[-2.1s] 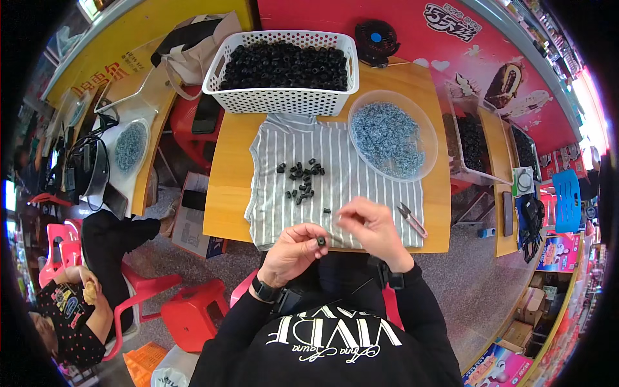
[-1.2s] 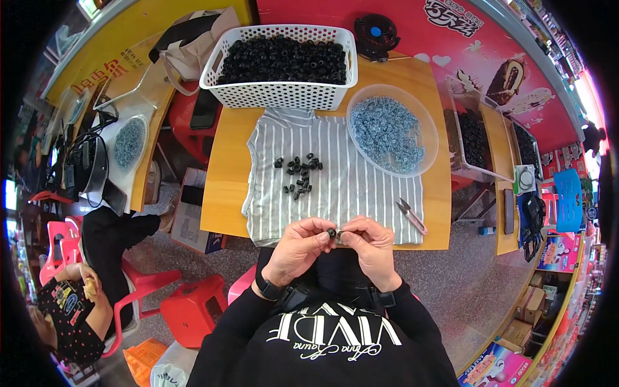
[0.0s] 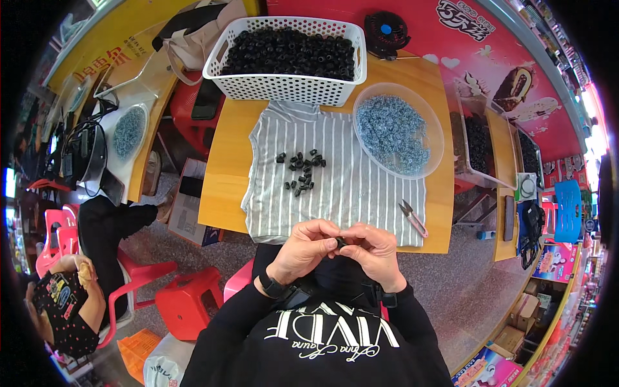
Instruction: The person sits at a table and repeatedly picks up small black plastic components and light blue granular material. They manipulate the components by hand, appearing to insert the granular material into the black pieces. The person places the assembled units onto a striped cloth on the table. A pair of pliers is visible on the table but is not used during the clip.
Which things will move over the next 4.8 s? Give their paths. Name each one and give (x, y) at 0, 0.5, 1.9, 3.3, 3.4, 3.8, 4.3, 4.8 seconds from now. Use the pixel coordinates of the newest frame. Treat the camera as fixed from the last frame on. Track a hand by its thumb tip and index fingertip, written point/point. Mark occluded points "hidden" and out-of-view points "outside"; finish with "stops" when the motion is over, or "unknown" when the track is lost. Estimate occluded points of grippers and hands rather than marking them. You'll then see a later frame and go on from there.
black plastic socket: (339, 243) (343, 254) (352, 244) (351, 239) (352, 237) (341, 232) (344, 225) (349, 234)
left hand: (332, 243)/(337, 233) (338, 253)/(345, 230) (346, 242)/(357, 223) (345, 240)/(353, 234) (344, 235)/(353, 229) (336, 231)/(347, 225) (336, 225)/(349, 219) (340, 232)/(351, 227)
right hand: (340, 251)/(339, 236) (342, 264)/(338, 245) (348, 255)/(350, 235) (352, 247)/(360, 242) (352, 244)/(359, 239) (367, 245)/(374, 245) (359, 237)/(360, 233) (349, 242)/(359, 239)

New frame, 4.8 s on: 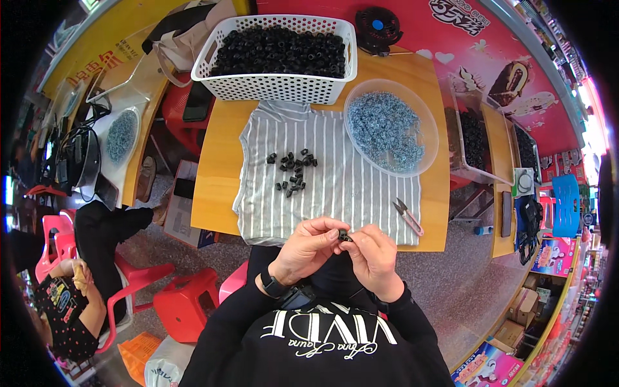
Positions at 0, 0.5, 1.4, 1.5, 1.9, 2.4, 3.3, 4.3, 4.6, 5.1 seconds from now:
black plastic socket: (342, 234) (341, 236) (322, 181) (314, 179) (292, 200) (307, 209) (318, 219) (334, 228) stops
small black plastic insert: (348, 238) (351, 243) hidden hidden hidden hidden (357, 212) (341, 233) (341, 233) hidden
left hand: (333, 233)/(344, 227) (333, 230)/(346, 224) (316, 183)/(322, 171) (305, 180)/(312, 169) (283, 199)/(292, 187) (298, 208)/(308, 200) (311, 223)/(322, 214) (324, 226)/(334, 220) (326, 226)/(336, 220) (327, 231)/(335, 224)
right hand: (342, 243)/(352, 239) (345, 247)/(355, 242) (360, 212)/(362, 205) (355, 211)/(357, 204) (324, 216)/(322, 210) (320, 220)/(326, 216) (360, 218)/(362, 209) (338, 237)/(343, 232) stops

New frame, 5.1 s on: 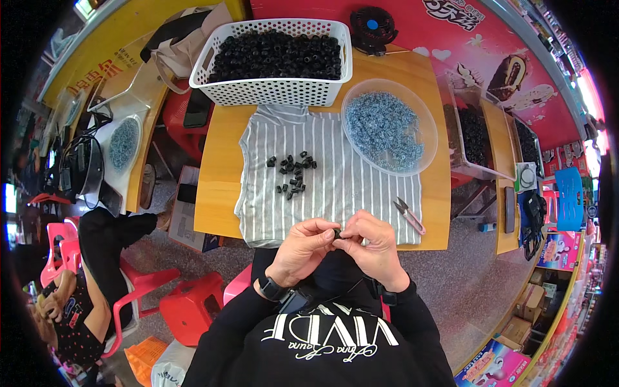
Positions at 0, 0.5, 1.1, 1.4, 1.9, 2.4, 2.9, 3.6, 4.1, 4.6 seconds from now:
black plastic socket: (337, 233) (338, 235) (341, 252) hidden hidden hidden hidden hidden hidden hidden
left hand: (328, 232)/(336, 225) (328, 234)/(335, 230) (337, 250)/(344, 240) (340, 255)/(353, 234) (343, 249)/(353, 231) (335, 220)/(339, 216) (335, 223)/(340, 222) (329, 245)/(340, 226) (328, 231)/(338, 218) (326, 226)/(335, 217)
right hand: (338, 242)/(345, 236) (337, 246)/(348, 243) (338, 263)/(338, 245) (338, 268)/(338, 252) (341, 258)/(345, 248) (342, 235)/(342, 218) (344, 245)/(342, 222) (331, 254)/(330, 240) (478, 161)/(485, 149) (350, 205)/(349, 193)

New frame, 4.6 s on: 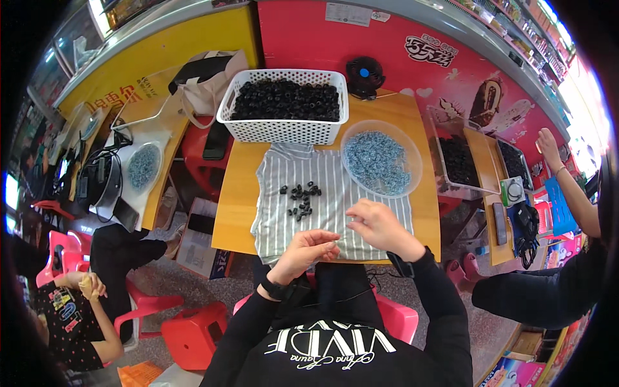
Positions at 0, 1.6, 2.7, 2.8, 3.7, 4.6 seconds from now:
black plastic socket: hidden (349, 240) (342, 242) (342, 242) (334, 240) (330, 235)
left hand: (331, 244)/(338, 237) (341, 244)/(346, 235) (335, 241)/(341, 242) (335, 242)/(341, 243) (326, 237)/(334, 235) (323, 234)/(333, 228)
right hand: (351, 224)/(350, 214) (352, 248)/(353, 238) (347, 244)/(347, 240) (346, 245)/(347, 241) (362, 222)/(362, 218) (349, 220)/(347, 215)

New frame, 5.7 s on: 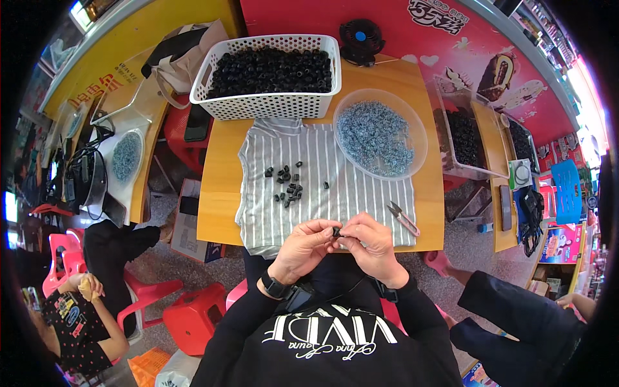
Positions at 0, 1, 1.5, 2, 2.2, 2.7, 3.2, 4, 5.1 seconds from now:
left hand: (328, 230)/(339, 224) (328, 231)/(339, 227) (328, 232)/(339, 226) (328, 232)/(338, 225) (329, 234)/(338, 227) (329, 235)/(339, 229) (332, 240)/(342, 225) (335, 241)/(343, 220) (337, 228)/(346, 207)
right hand: (342, 239)/(343, 235) (343, 238)/(343, 236) (344, 239)/(344, 236) (342, 242)/(344, 237) (342, 242)/(344, 240) (341, 243)/(344, 242) (340, 249)/(336, 235) (334, 252)/(332, 237) (343, 237)/(341, 221)

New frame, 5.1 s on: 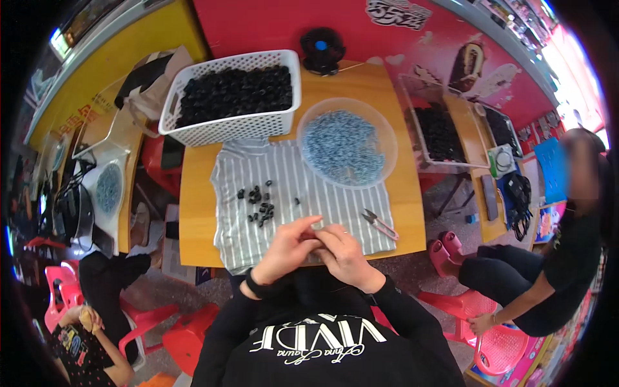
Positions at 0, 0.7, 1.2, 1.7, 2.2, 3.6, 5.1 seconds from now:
bunch of small black plastic parts: (259, 204) (259, 204) (258, 209) (271, 217) stops
left hand: (314, 241)/(321, 220) (317, 252)/(322, 238) (306, 255)/(311, 242) (305, 256)/(311, 242) (300, 252)/(305, 240) (295, 247)/(300, 238) (298, 246)/(302, 237)
right hand: (321, 250)/(316, 234) (446, 150)/(450, 136) (274, 200)/(268, 195) (331, 210)/(329, 204) (304, 226)/(304, 218) (361, 164)/(354, 161) (346, 217)/(346, 213)

